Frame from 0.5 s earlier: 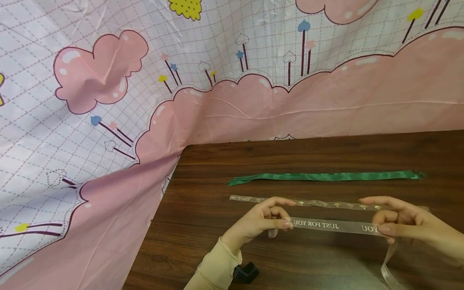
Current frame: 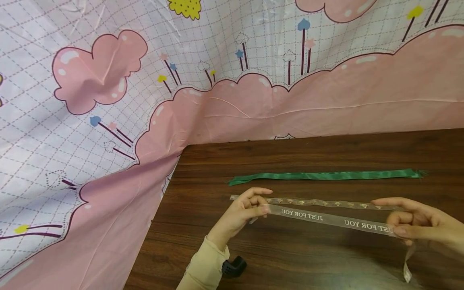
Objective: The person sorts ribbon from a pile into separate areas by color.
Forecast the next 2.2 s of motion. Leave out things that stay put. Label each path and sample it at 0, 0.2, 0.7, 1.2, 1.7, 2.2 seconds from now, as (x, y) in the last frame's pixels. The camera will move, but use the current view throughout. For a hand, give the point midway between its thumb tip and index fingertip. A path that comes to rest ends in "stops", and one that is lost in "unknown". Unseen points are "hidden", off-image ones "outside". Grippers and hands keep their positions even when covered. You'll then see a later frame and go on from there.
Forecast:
sheer white ribbon printed with JUST FOR YOU: (349, 223) (347, 220) (342, 214) (335, 209) (329, 206) (331, 204)
left hand: (272, 199) (267, 197) (255, 193) (246, 190) (240, 192) (237, 192)
right hand: (386, 212) (389, 211) (401, 207) (415, 204) (429, 198) (443, 192)

